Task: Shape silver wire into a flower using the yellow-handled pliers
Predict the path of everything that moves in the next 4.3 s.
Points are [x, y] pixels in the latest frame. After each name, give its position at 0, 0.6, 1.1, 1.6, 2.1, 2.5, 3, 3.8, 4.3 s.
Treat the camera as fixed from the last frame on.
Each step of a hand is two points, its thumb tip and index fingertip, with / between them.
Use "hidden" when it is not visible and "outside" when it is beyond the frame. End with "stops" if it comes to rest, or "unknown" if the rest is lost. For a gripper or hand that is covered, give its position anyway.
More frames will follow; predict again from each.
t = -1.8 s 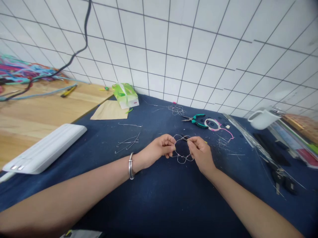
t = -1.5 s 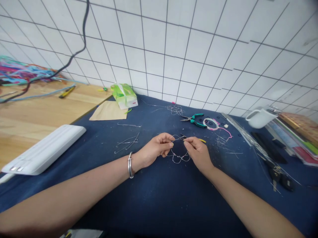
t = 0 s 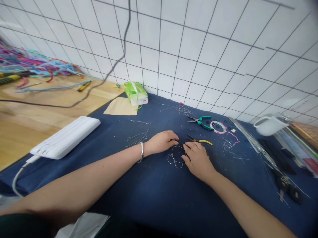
silver wire flower: [178, 155] [181, 160] [183, 163] [183, 163] [184, 162] [184, 160] [179, 153] [175, 153] [174, 153]
left hand: [177, 142]/[181, 140] [181, 145]/[181, 147] [180, 150]/[180, 150] [181, 148]/[183, 151] [182, 149]/[185, 150] [184, 150]/[184, 151] [178, 144]/[178, 145] [170, 154]/[182, 141] [167, 144]/[175, 144]
right hand: [184, 156]/[182, 146] [188, 150]/[186, 152] [190, 150]/[187, 154] [191, 150]/[188, 153] [191, 149]/[189, 151] [191, 147]/[188, 148] [187, 146]/[185, 147] [183, 155]/[181, 145] [183, 155]/[180, 146]

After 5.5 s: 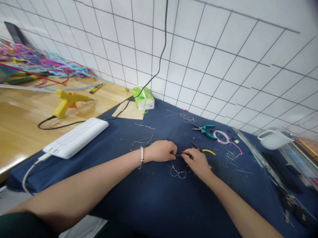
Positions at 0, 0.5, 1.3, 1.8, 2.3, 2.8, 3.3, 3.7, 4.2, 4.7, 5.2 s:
silver wire flower: [179, 165] [181, 165] [185, 165] [185, 165] [186, 164] [183, 159] [183, 156] [182, 156] [186, 164] [185, 168] [184, 165]
yellow-handled pliers: [200, 150] [200, 150] [200, 150] [200, 150] [200, 150] [199, 150] [207, 148] [196, 157] [201, 155] [198, 158] [197, 158]
left hand: [175, 158]/[174, 157] [176, 154]/[176, 156] [183, 155]/[184, 156] [184, 157]/[187, 159] [184, 157]/[187, 157] [182, 149]/[183, 151] [182, 147]/[182, 149] [181, 144]/[182, 147] [186, 153]/[189, 155] [185, 155]/[186, 158] [183, 154]/[185, 156]
right hand: [184, 155]/[183, 156] [189, 152]/[185, 154] [192, 154]/[186, 154] [192, 154]/[189, 155] [194, 152]/[188, 151] [200, 156]/[201, 147] [206, 150]/[206, 148] [197, 165]/[197, 155] [203, 159]/[201, 153] [202, 162]/[200, 156] [201, 161]/[199, 157]

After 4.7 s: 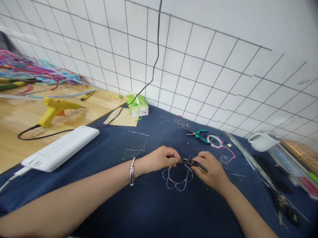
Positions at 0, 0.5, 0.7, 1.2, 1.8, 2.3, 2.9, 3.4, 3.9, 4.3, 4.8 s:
silver wire flower: [178, 174] [177, 171] [177, 170] [179, 167] [175, 171] [175, 173] [175, 174] [174, 171] [175, 170] [172, 174] [169, 174]

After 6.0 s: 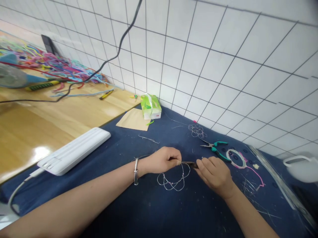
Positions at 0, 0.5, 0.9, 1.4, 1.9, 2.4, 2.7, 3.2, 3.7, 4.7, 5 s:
silver wire flower: [173, 175] [175, 173] [174, 176] [172, 179] [170, 181] [170, 181] [175, 164] [182, 182] [182, 197] [182, 199] [182, 183]
yellow-handled pliers: [193, 165] [195, 164] [195, 165] [195, 169] [195, 170] [195, 171] [194, 162] [192, 174] stops
left hand: [178, 161]/[179, 166] [180, 159]/[180, 164] [182, 165]/[181, 168] [182, 170]/[180, 173] [182, 173]/[181, 177] [181, 174]/[181, 177] [180, 153]/[180, 157] [185, 166]/[188, 168] [187, 178]/[190, 180] [185, 179]/[181, 183] [184, 167]/[182, 170]
right hand: [198, 169]/[197, 162] [198, 167]/[197, 162] [199, 168]/[198, 162] [199, 171]/[197, 165] [200, 173]/[198, 166] [200, 173]/[197, 168] [197, 166]/[196, 162] [200, 171]/[194, 174] [196, 189]/[198, 198] [201, 187]/[198, 192] [200, 179]/[196, 185]

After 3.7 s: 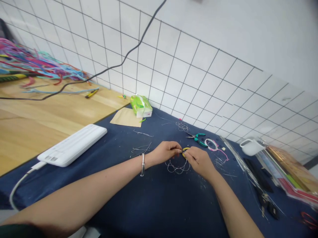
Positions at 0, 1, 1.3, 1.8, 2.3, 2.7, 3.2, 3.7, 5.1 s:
silver wire flower: [178, 162] [178, 163] [177, 156] [175, 158] [174, 163] [177, 162] [177, 162] [174, 161] [170, 163]
left hand: [180, 150]/[182, 153] [179, 151]/[177, 154] [178, 145]/[176, 148] [175, 152]/[173, 151] [175, 153]/[174, 154] [173, 152]/[173, 152] [167, 159]/[167, 161] [173, 151]/[177, 148] [170, 155]/[168, 155]
right hand: [187, 154]/[188, 160] [189, 153]/[187, 158] [188, 151]/[186, 156] [186, 153]/[183, 159] [183, 154]/[183, 161] [186, 154]/[185, 157] [185, 155]/[183, 155] [183, 158]/[180, 155] [182, 161]/[179, 161]

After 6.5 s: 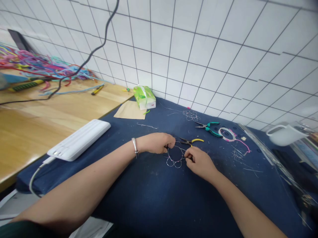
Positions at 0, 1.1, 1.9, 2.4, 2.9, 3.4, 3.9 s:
left hand: [166, 150]/[171, 149] [170, 145]/[178, 147] [173, 146]/[180, 150] [173, 146]/[179, 150] [172, 147]/[178, 152] [171, 147]/[179, 148] [177, 143]/[179, 146]
right hand: [190, 160]/[187, 158] [189, 151]/[186, 147] [186, 147]/[181, 145] [187, 157]/[190, 160] [188, 152]/[188, 156] [187, 155]/[188, 159] [186, 153]/[186, 160]

